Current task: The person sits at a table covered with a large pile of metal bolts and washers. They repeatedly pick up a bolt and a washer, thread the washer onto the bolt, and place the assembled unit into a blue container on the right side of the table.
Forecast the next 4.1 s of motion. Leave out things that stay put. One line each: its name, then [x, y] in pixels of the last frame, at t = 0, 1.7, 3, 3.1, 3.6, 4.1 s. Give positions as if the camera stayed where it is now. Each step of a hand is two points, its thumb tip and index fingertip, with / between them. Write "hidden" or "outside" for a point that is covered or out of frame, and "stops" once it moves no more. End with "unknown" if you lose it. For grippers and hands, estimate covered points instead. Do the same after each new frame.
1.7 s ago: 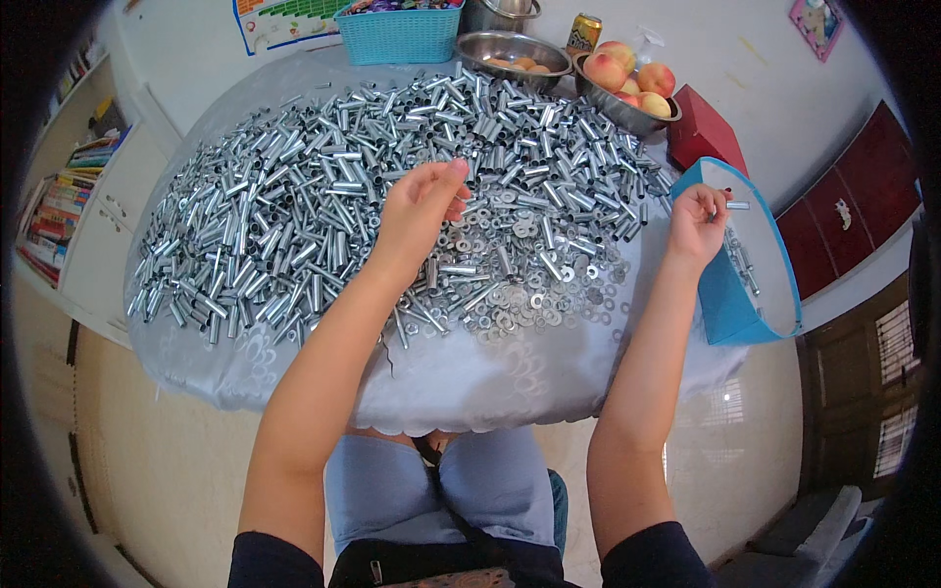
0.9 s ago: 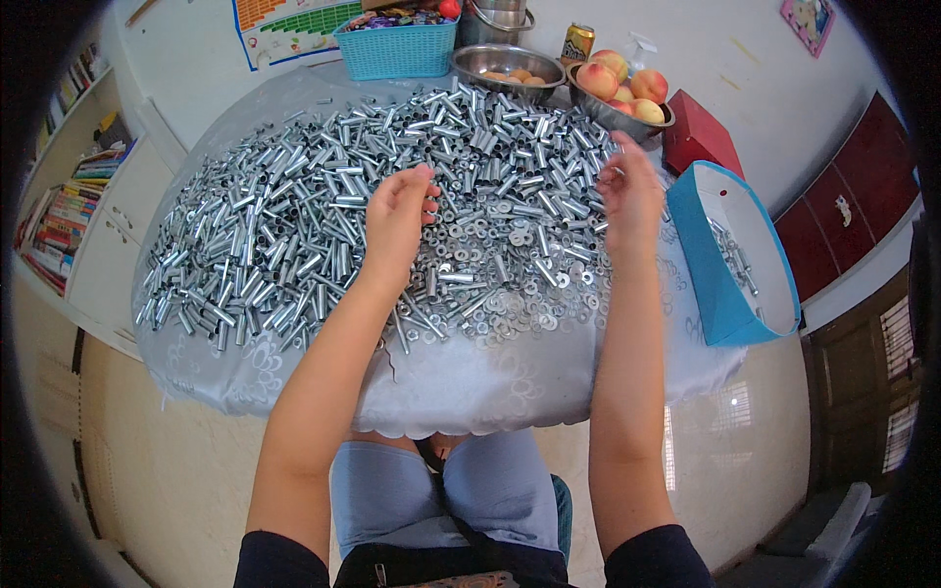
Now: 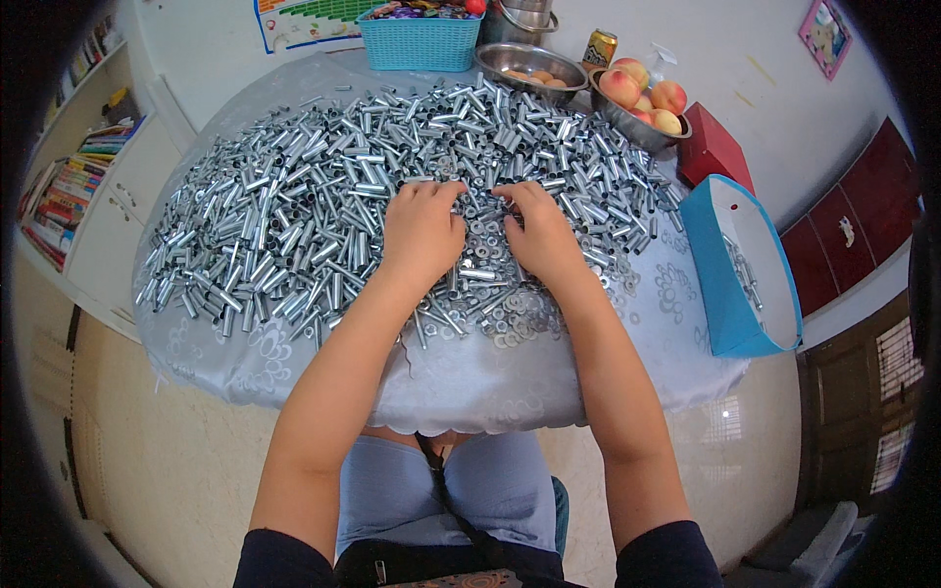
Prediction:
silver sleeve bolt: hidden [498, 198] [499, 193] [500, 192] [506, 192] [475, 169]
left hand: [444, 216]/[459, 189] [477, 221]/[479, 200] [477, 195]/[479, 181] [481, 192]/[477, 175] [492, 185]/[498, 191] [456, 166]/[464, 173]
right hand: [515, 218]/[501, 195] [512, 194]/[508, 175] [524, 187]/[520, 178] [520, 185]/[515, 178] [522, 184]/[516, 178] [506, 230]/[499, 223]

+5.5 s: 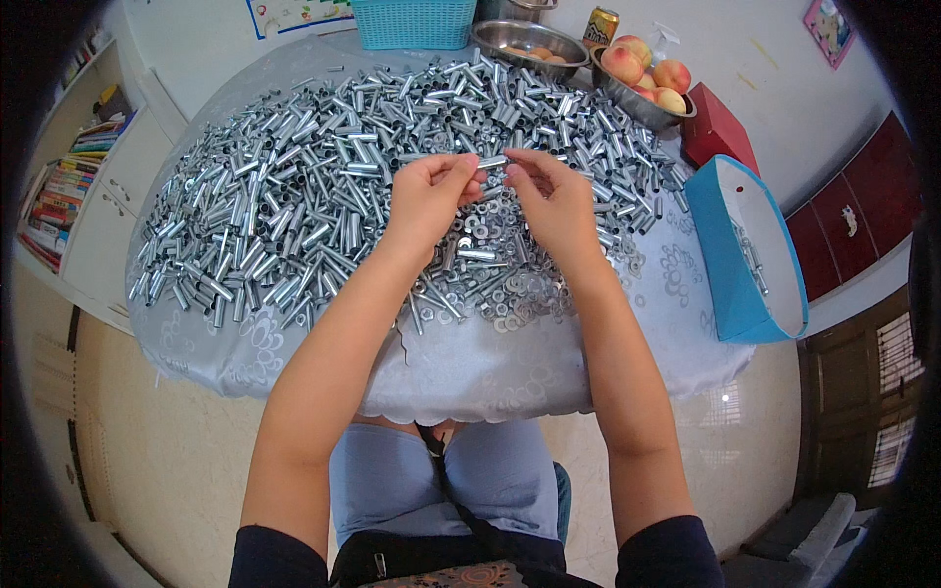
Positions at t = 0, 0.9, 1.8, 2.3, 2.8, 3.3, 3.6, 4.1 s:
silver sleeve bolt: [491, 162] [469, 144] [474, 146] [499, 168] [494, 161] [502, 166] [505, 169] [477, 155]
small metal washer: hidden hidden [511, 217] [522, 170] [510, 161] hidden hidden hidden
left hand: [472, 157]/[479, 164] [449, 144]/[459, 149] [455, 145]/[462, 151] [480, 162]/[485, 168] [475, 157]/[480, 161] [480, 161]/[487, 163] [481, 162]/[491, 164] [459, 153]/[467, 159]
right hand: [514, 171]/[512, 155] [524, 246]/[520, 230] [514, 216]/[520, 212] [531, 160]/[530, 162] [517, 165]/[517, 164] [537, 159]/[532, 170] [530, 166]/[533, 179] [497, 201]/[506, 202]

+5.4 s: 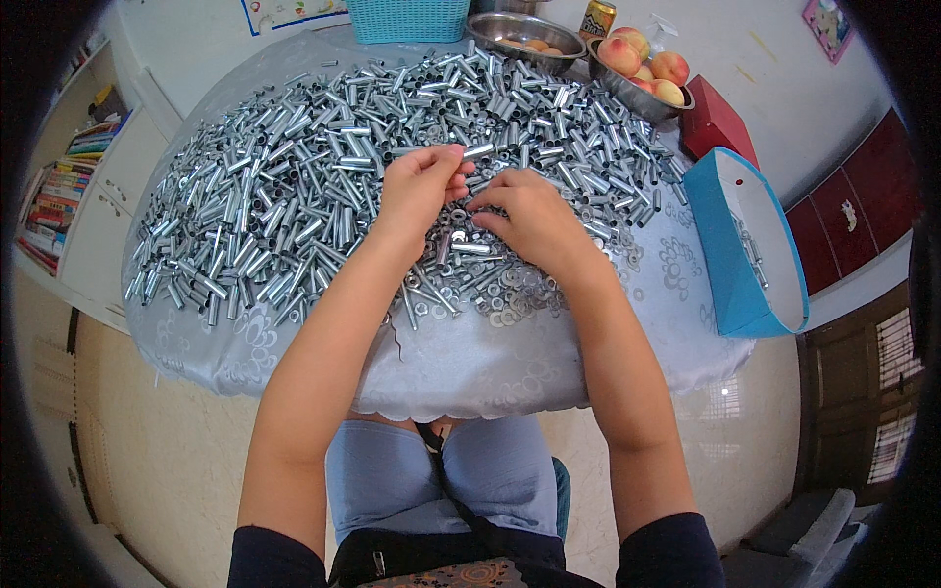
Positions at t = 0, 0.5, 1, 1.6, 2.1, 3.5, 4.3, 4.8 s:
silver sleeve bolt: [476, 151] [479, 152] [482, 153] [486, 153] [489, 158] [497, 157] stops
left hand: [458, 149]/[466, 156] [460, 150]/[468, 155] [462, 150]/[470, 155] [464, 149]/[472, 155] [469, 152]/[476, 159] [477, 152]/[485, 155] stops
right hand: [484, 219]/[479, 210] [482, 213]/[486, 209] [520, 147]/[516, 144] [520, 148]/[515, 145] [511, 156]/[510, 167] [514, 172]/[521, 188] [513, 165]/[519, 181] [511, 165]/[519, 173]

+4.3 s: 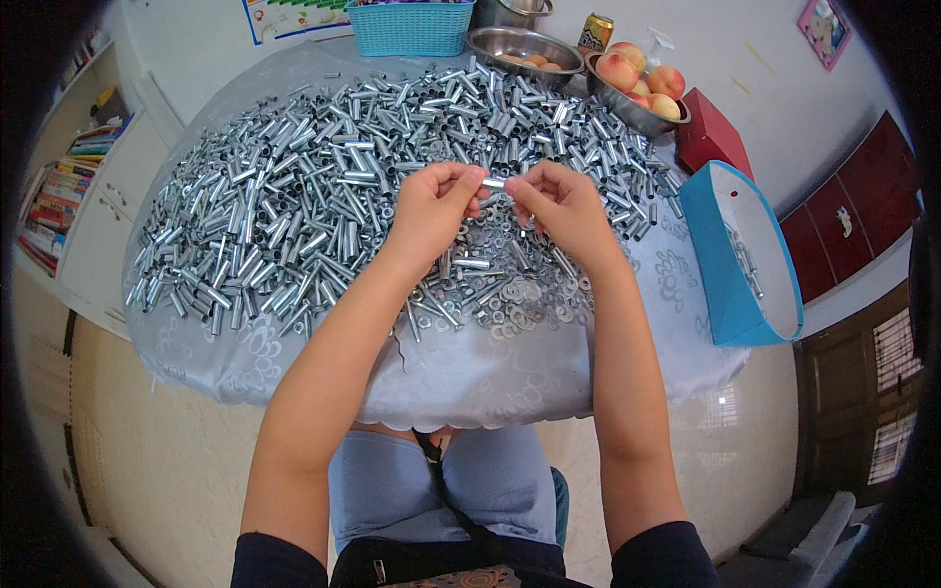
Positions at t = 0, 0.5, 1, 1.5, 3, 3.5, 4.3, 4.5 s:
silver sleeve bolt: [494, 184] [497, 179] [506, 182] [495, 179] [749, 187] hidden hidden hidden
left hand: [480, 172]/[489, 175] [477, 170]/[487, 174] [483, 172]/[492, 173] [479, 170]/[490, 173] [477, 158]/[485, 166] [471, 165]/[479, 169] [464, 219]/[468, 209] [467, 216]/[469, 208]
right hand: [514, 182]/[521, 197] [513, 182]/[521, 189] [521, 175]/[525, 205] [515, 184]/[527, 209] [745, 188]/[734, 175] [756, 233]/[747, 214] [519, 209]/[518, 195] [536, 206]/[531, 193]

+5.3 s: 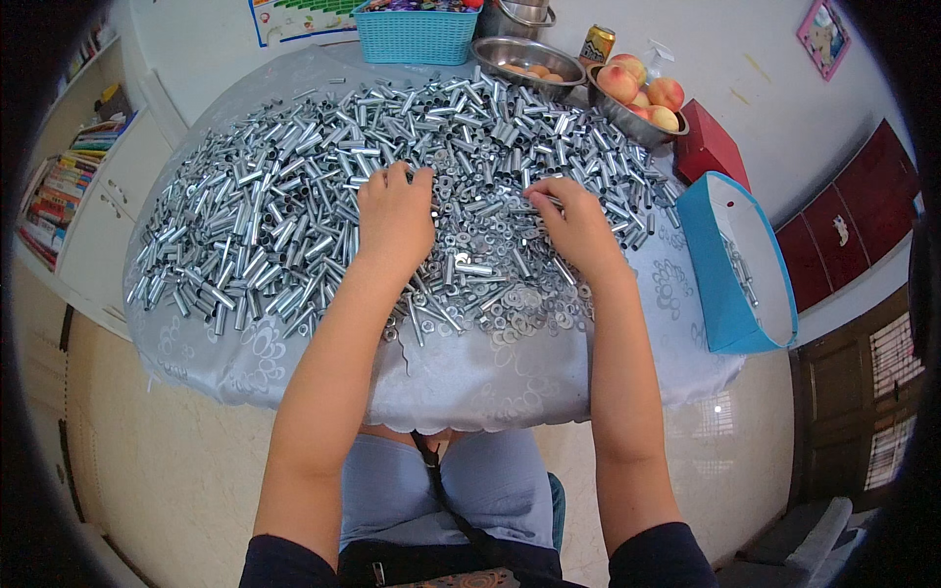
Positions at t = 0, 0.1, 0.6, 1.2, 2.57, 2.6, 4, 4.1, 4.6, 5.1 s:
silver sleeve bolt: [541, 197] [539, 197] [538, 198] [534, 196] [499, 189] [497, 189] [485, 204] [483, 202] [499, 208] [492, 214]
left hand: [423, 200]/[432, 175] [416, 202]/[427, 177] [425, 190]/[421, 183] [412, 181]/[407, 165] [486, 171]/[493, 170] [484, 171]/[493, 171] [497, 208]/[489, 213] [496, 206]/[488, 212] [477, 194]/[481, 195] [474, 193]/[485, 201]
right hand: [540, 198]/[537, 194] [538, 199]/[534, 194] [536, 201]/[531, 194] [531, 198]/[527, 193] [503, 203]/[492, 206] [505, 201]/[493, 204] [517, 201]/[514, 189] [513, 204]/[508, 188] [489, 214]/[503, 171] [485, 227]/[486, 181]

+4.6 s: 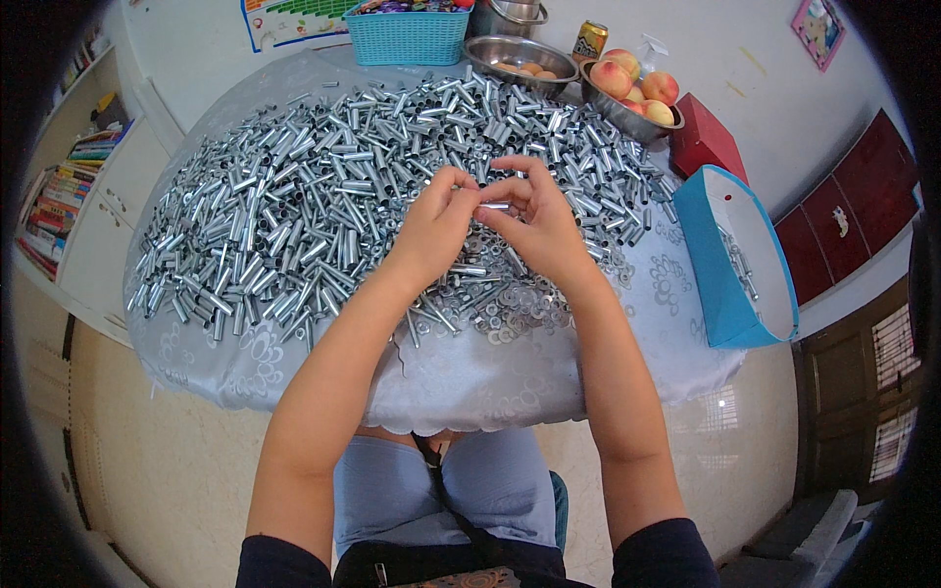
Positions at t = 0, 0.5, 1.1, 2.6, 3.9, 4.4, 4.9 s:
silver sleeve bolt: [493, 207] [486, 214] [495, 190] [459, 173] stops
left hand: [470, 194]/[474, 195] [467, 192]/[479, 201] [480, 191]/[490, 181] [445, 167]/[456, 174] [454, 172]/[462, 186] stops
right hand: [482, 214]/[496, 170] [478, 227]/[479, 181] [489, 210]/[494, 156] [494, 221]/[498, 215] [490, 215]/[473, 170] [500, 249]/[500, 238] [497, 241]/[494, 235]

